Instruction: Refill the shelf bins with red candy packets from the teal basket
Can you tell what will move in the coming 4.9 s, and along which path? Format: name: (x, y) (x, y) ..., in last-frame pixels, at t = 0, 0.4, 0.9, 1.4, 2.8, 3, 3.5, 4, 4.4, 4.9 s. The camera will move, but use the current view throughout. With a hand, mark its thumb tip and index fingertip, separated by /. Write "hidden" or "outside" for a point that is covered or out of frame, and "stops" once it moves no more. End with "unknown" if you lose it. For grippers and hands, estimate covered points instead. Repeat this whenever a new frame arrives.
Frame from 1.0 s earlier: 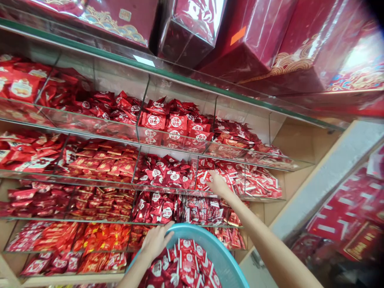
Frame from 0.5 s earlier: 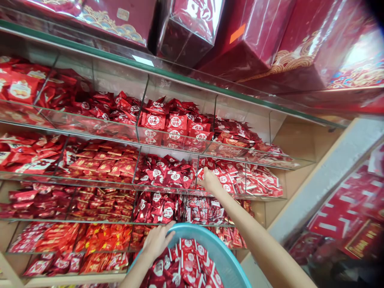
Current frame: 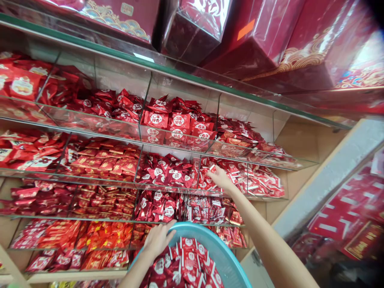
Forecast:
teal plastic basket: (188, 262) (189, 262) (190, 263) (191, 272) outside outside outside outside (192, 283) (190, 272)
handful of red candy packets: hidden hidden hidden hidden hidden hidden (213, 261) (214, 260) (208, 262) (212, 181)
right hand: (206, 173)/(209, 172) (202, 173)/(206, 168) (196, 176)/(197, 169) (198, 181)/(197, 168) (216, 282)/(207, 251) (218, 273)/(213, 249) (215, 267)/(211, 246) (213, 261)/(213, 245) (205, 270)/(206, 247) (211, 180)/(211, 179)

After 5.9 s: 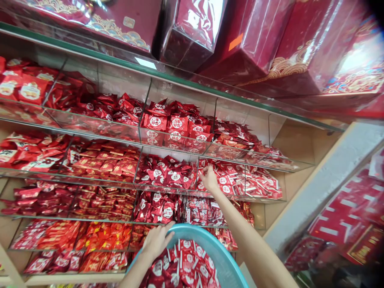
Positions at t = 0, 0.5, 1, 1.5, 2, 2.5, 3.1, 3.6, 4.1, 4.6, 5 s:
teal plastic basket: (187, 262) (187, 264) (188, 265) (188, 264) (188, 265) (188, 265) (188, 265) (188, 266) (188, 271) (189, 287) (188, 287)
red and white candy packet: hidden hidden hidden hidden hidden hidden hidden hidden (202, 173) (212, 234) (202, 247)
right hand: (203, 174)/(204, 170) (213, 175)/(211, 167) (205, 179)/(205, 169) (197, 177)/(202, 172) (199, 180)/(200, 173) (201, 187)/(200, 175) (197, 172)/(200, 176) (192, 182)/(195, 176) (198, 176)/(200, 171) (215, 235)/(210, 221) (207, 254)/(199, 235)

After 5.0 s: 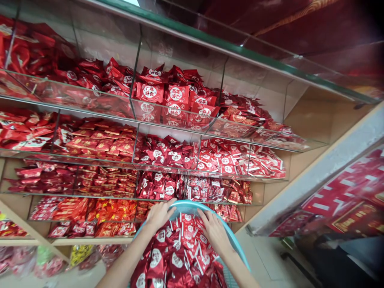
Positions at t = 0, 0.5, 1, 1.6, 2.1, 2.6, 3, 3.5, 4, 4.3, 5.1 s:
teal plastic basket: (188, 251) (189, 252) (188, 251) (188, 252) (187, 242) (189, 235) stops
handful of red candy packets: hidden hidden (207, 221) (208, 219) (199, 215) (206, 153) (204, 151) (200, 153) hidden hidden hidden
right hand: (206, 225)/(198, 210) (202, 229)/(204, 210) (206, 224)/(204, 214) (209, 219)/(205, 216) (198, 213)/(196, 210) (204, 155)/(204, 151) (201, 154)/(203, 151) (201, 161)/(197, 152) (197, 165)/(193, 156) (200, 162)/(198, 155) (203, 160)/(209, 156)

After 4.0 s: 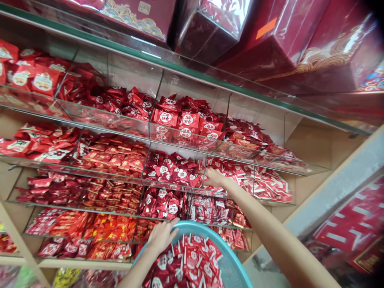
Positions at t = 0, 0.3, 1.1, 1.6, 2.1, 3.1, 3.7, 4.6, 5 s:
teal plastic basket: (192, 261) (192, 260) (192, 262) (192, 262) (192, 263) (192, 279) (194, 284) (194, 285) (194, 287)
handful of red candy packets: hidden hidden hidden hidden hidden hidden hidden (224, 272) (210, 276)
right hand: (203, 183)/(198, 173) (206, 180)/(204, 172) (209, 178)/(214, 174) (209, 181)/(214, 175) (212, 182)/(210, 176) (219, 250)/(212, 236) (217, 281)/(216, 261) (225, 270)/(227, 260) (205, 280)/(208, 258)

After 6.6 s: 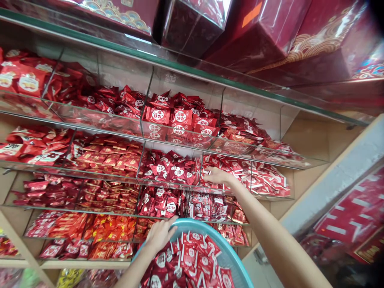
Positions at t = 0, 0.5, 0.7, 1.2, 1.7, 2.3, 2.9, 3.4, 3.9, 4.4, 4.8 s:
red and white candy packet: hidden hidden hidden hidden hidden hidden hidden hidden hidden (220, 164) (228, 171)
right hand: (204, 180)/(203, 170) (195, 176)/(196, 174) (194, 174)/(197, 175) (196, 182)/(196, 177) (215, 170)/(216, 166) (215, 178)/(208, 170) (208, 179)/(203, 167) (204, 180)/(196, 168) (200, 180)/(197, 169) (219, 170)/(220, 163) (231, 181)/(225, 173)

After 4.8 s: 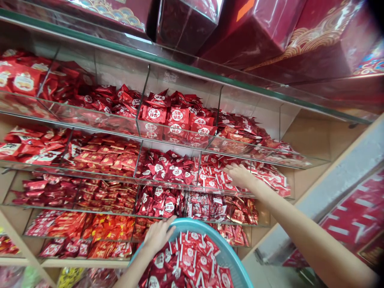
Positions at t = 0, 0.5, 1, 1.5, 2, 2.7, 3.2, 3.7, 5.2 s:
teal plastic basket: (190, 259) (190, 262) (191, 277) (189, 282) (189, 287) outside (189, 287) (189, 287) outside
red and white candy packet: (227, 171) (225, 174) (220, 186) (203, 261) hidden hidden hidden hidden hidden
red and white candy packet: hidden hidden hidden hidden hidden hidden (222, 266) (226, 255) hidden
right hand: (230, 181)/(224, 172) (227, 181)/(222, 170) (218, 194)/(211, 176) (205, 275)/(196, 248) (214, 276)/(208, 244) outside/(203, 254) (220, 270)/(222, 253) (219, 254)/(225, 243) unknown

